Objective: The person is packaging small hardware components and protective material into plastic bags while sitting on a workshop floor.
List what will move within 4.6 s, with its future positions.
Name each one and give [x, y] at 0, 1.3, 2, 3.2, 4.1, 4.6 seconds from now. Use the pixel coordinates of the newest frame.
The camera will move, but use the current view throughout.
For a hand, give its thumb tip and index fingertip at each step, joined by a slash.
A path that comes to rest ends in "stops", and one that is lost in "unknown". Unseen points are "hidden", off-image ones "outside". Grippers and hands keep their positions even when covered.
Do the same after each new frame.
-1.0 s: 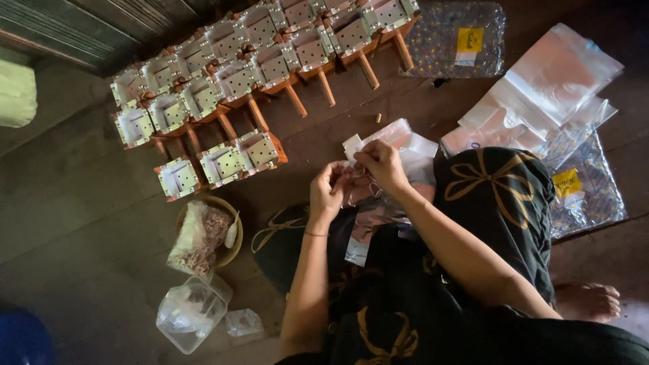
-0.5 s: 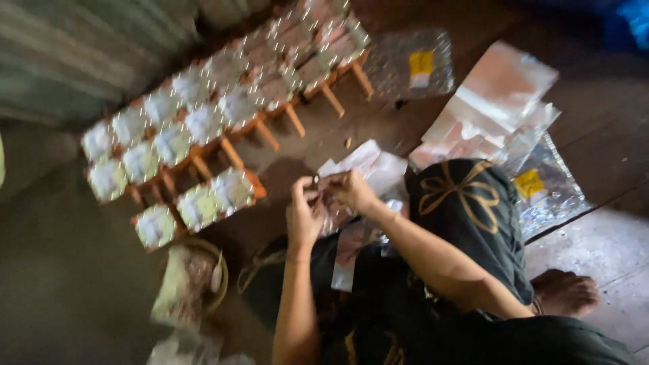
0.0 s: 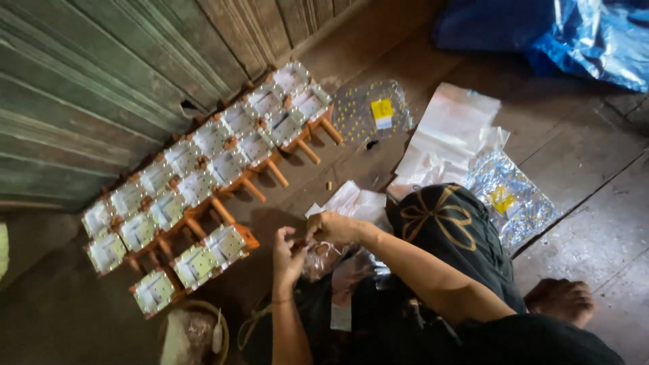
wooden component in clear plastic bag: [322, 258] [314, 259] [313, 256] [546, 169] [527, 252] [527, 252]
empty clear plastic bags: [350, 282] [350, 282] [350, 282] [340, 271] [304, 300] [299, 282]
left hand: [304, 248]/[293, 229] [313, 243]/[303, 230] [303, 241]/[305, 234] [309, 280]/[310, 280] [263, 309]/[267, 303] outside/[255, 299]
right hand: [311, 241]/[304, 242] [311, 236]/[315, 232] [308, 235]/[308, 232] [569, 168]/[563, 174] [342, 237]/[330, 211] [343, 241]/[340, 208]

